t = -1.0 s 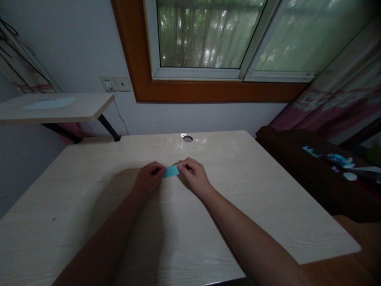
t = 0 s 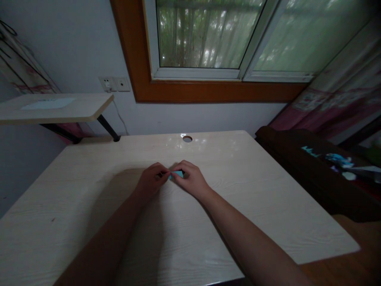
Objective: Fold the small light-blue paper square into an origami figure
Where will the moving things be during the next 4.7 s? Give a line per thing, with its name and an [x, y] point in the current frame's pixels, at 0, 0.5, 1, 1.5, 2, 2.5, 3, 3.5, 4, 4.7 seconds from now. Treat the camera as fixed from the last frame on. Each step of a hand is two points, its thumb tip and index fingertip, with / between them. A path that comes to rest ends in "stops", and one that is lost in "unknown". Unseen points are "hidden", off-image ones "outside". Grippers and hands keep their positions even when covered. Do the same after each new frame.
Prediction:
small light-blue paper square: [176, 175] [172, 172] [171, 172] [177, 164] [171, 171] [171, 172] [170, 169] [168, 169] [171, 176] [167, 168]
left hand: [169, 173]/[169, 176] [167, 172]/[166, 176] [166, 171]/[166, 174] [161, 166]/[162, 169] [168, 170]/[168, 173] [168, 170]/[168, 173] [163, 168]/[165, 171] [161, 166]/[163, 168] [167, 174]/[168, 175] [159, 167]/[159, 169]
right hand: [174, 174]/[172, 174] [180, 168]/[178, 169] [175, 169]/[175, 171] [186, 160]/[184, 163] [178, 166]/[177, 168] [177, 167]/[175, 170] [178, 165]/[177, 168] [177, 167]/[176, 170] [172, 174]/[170, 175] [184, 162]/[181, 164]

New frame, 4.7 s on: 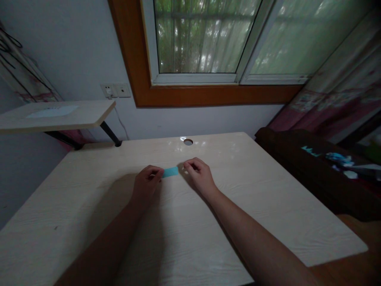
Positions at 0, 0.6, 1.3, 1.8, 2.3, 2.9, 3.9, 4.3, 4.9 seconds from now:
left hand: [162, 171]/[162, 173] [161, 170]/[163, 174] [169, 176]/[167, 179] [167, 175]/[166, 179] [163, 172]/[163, 177] [163, 171]/[164, 176] [160, 169]/[162, 175] [165, 172]/[166, 175] [170, 179]/[169, 181]
right hand: [186, 165]/[184, 167] [183, 168]/[184, 174] [179, 173]/[178, 176] [182, 172]/[180, 173] [181, 168]/[179, 170] [182, 169]/[181, 172] [178, 173]/[176, 174] [179, 171]/[179, 175] [179, 170]/[178, 167]

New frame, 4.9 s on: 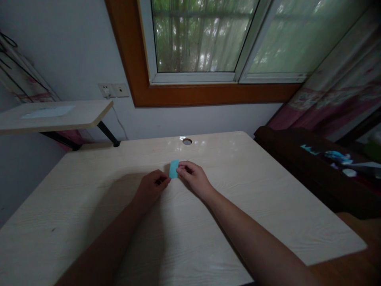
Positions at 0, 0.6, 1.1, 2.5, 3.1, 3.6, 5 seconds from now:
small light-blue paper square: [174, 169] [171, 177] [169, 178] [168, 178] [169, 178] [170, 181] [172, 172]
left hand: [169, 179]/[168, 181] [166, 174]/[165, 178] stops
right hand: [178, 170]/[177, 167] [175, 175]/[175, 178] [176, 176]/[174, 180] [175, 178]/[173, 181] [174, 179]/[173, 181] [175, 180]/[175, 184] [175, 177]/[176, 181]

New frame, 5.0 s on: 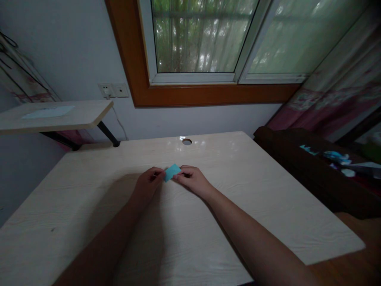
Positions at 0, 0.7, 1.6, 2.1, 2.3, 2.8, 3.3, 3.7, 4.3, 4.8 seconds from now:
small light-blue paper square: [172, 172] [170, 179] [171, 181] [172, 178] [173, 174] [174, 173] [170, 175] [164, 172] stops
left hand: [164, 174]/[165, 176] [168, 177]/[168, 180] [168, 178]/[168, 181] [166, 176]/[166, 180] [163, 174]/[163, 179] [171, 180]/[170, 169] [171, 181]/[171, 171] [169, 177]/[165, 168] [168, 177]/[164, 168] [167, 176]/[166, 171]
right hand: [174, 177]/[176, 180] [175, 175]/[172, 176] [182, 171]/[179, 171] [180, 171]/[178, 172] [183, 168]/[182, 170] [182, 167]/[181, 170] [179, 170]/[178, 172] [176, 172]/[174, 174] [173, 177]/[172, 176] [174, 175]/[172, 177]

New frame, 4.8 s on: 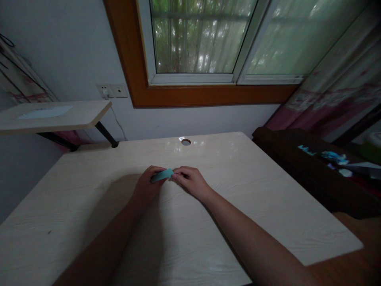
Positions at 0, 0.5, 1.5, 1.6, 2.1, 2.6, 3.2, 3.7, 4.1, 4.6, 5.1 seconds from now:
left hand: [166, 177]/[165, 172] [163, 175]/[163, 180] [165, 176]/[162, 179] [165, 176]/[162, 177] [160, 172]/[158, 161] [160, 173]/[164, 171] [156, 173]/[163, 171] [160, 180]/[165, 174] [165, 177]/[165, 175] [166, 178]/[165, 179] [167, 180]/[162, 173]
right hand: [173, 176]/[171, 178] [178, 170]/[177, 173] [174, 177]/[176, 169] [173, 178]/[173, 173] [176, 174]/[173, 173] [177, 172]/[174, 171] [178, 171]/[176, 170] [180, 172]/[174, 171] [175, 177]/[172, 174] [175, 173]/[175, 174] [174, 174]/[177, 176]

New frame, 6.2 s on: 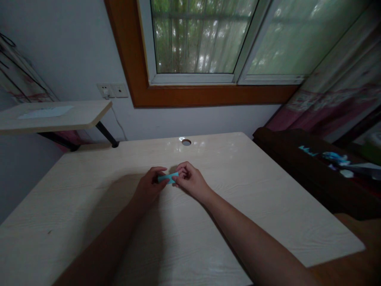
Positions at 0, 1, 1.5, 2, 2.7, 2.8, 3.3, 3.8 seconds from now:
left hand: [168, 180]/[165, 170] [165, 177]/[165, 176] [165, 176]/[163, 170] [164, 176]/[164, 174] [168, 179]/[167, 176] [168, 179]/[167, 177] stops

